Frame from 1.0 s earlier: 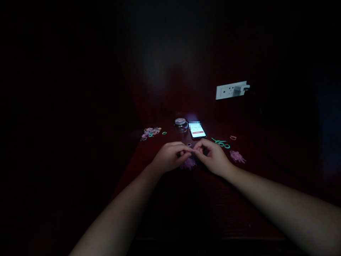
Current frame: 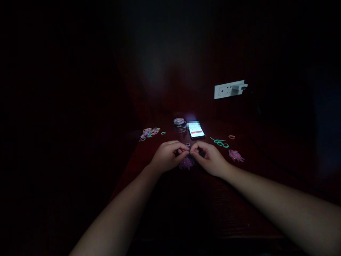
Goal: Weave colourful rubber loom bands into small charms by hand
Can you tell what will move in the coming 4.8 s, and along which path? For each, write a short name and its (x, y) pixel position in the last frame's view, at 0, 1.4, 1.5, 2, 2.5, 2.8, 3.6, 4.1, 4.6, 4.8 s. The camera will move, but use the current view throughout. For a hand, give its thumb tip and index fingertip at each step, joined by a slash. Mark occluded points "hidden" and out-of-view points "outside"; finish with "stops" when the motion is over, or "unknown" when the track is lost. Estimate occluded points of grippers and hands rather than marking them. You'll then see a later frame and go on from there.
blue loom band: (190, 151) (187, 151) (187, 151) (187, 153) (187, 152) (188, 152) (190, 150) (201, 142) (210, 153) (211, 154)
left hand: (188, 153)/(189, 151) (186, 154)/(187, 153) (185, 154)/(187, 154) (184, 154)/(183, 155) (183, 154)/(182, 155) (183, 154)/(183, 155) (188, 155)/(188, 150) (184, 151)/(185, 152) stops
right hand: (192, 152)/(192, 155) (187, 154)/(183, 153) (187, 153)/(186, 154) (189, 151)/(190, 154) (191, 151)/(191, 154) (192, 150)/(192, 154) (194, 149)/(194, 152) (203, 140)/(203, 142) (214, 154)/(215, 156) (214, 155)/(215, 156)

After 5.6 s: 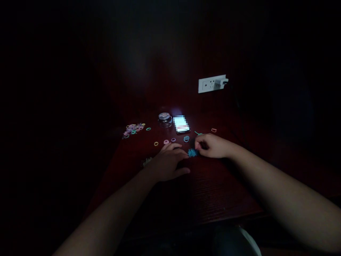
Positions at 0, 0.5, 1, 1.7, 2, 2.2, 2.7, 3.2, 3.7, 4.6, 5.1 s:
left hand: (189, 172)/(191, 159) (190, 171)/(190, 159) (191, 172)/(193, 156) (190, 170)/(190, 158) (190, 170)/(191, 157) (189, 171)/(190, 158) (191, 172)/(192, 158) (170, 147)/(169, 143) (148, 137)/(140, 134) (147, 135)/(138, 133) (158, 141)/(155, 141)
right hand: (201, 151)/(198, 152) (198, 149)/(196, 150) (198, 151)/(195, 152) (198, 148)/(195, 150) (198, 148)/(194, 150) (198, 149)/(194, 150) (198, 150)/(194, 151) (196, 148)/(196, 149) (195, 146)/(194, 148) stops

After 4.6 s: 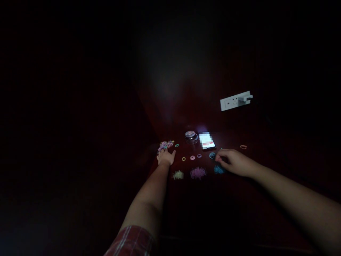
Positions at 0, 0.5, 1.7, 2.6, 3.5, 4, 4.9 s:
pale loom band: hidden (185, 156) (199, 164) stops
left hand: (176, 150)/(169, 149) (184, 157)/(181, 156) (197, 167)/(197, 164) stops
right hand: (219, 161)/(218, 164) (219, 160)/(217, 162) (202, 165)/(201, 166) stops

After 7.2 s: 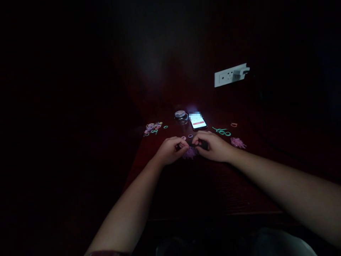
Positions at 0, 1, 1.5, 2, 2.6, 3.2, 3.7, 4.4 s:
left hand: (188, 148)/(188, 148) (188, 148)/(189, 147) (186, 146)/(187, 146) (184, 146)/(186, 146) (182, 150)/(187, 147) (183, 154)/(188, 148) (177, 149)/(188, 146) (161, 140)/(159, 137)
right hand: (197, 148)/(194, 146) (196, 148)/(194, 150) (200, 143)/(200, 145) (201, 145)/(201, 148) (202, 146)/(202, 149) (200, 149)/(200, 152) (202, 146)/(199, 149) (202, 143)/(199, 146)

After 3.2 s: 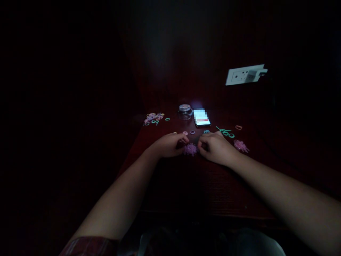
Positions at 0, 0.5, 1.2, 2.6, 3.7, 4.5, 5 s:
left hand: (183, 149)/(189, 143) (177, 143)/(188, 142) (161, 131)/(159, 128) (157, 127)/(155, 127) (190, 142)/(193, 142) (192, 142)/(195, 140) (193, 141)/(200, 139)
right hand: (201, 147)/(201, 149) (204, 144)/(201, 146) (205, 141)/(201, 143) (204, 141)/(202, 142) (197, 143)/(197, 142) (198, 143)/(199, 145) (198, 144)/(201, 144)

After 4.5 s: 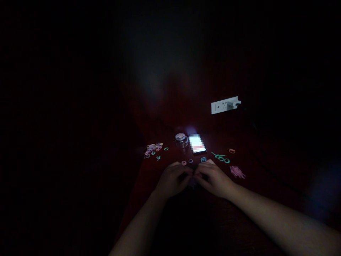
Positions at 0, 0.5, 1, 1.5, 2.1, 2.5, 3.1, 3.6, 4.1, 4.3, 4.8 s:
left hand: (190, 176)/(193, 174) (191, 176)/(196, 173) (190, 176)/(193, 171) (188, 174)/(192, 168) (188, 174)/(192, 167) (188, 174)/(192, 167) (188, 174)/(191, 166) (189, 174)/(191, 167) (188, 175)/(191, 168) stops

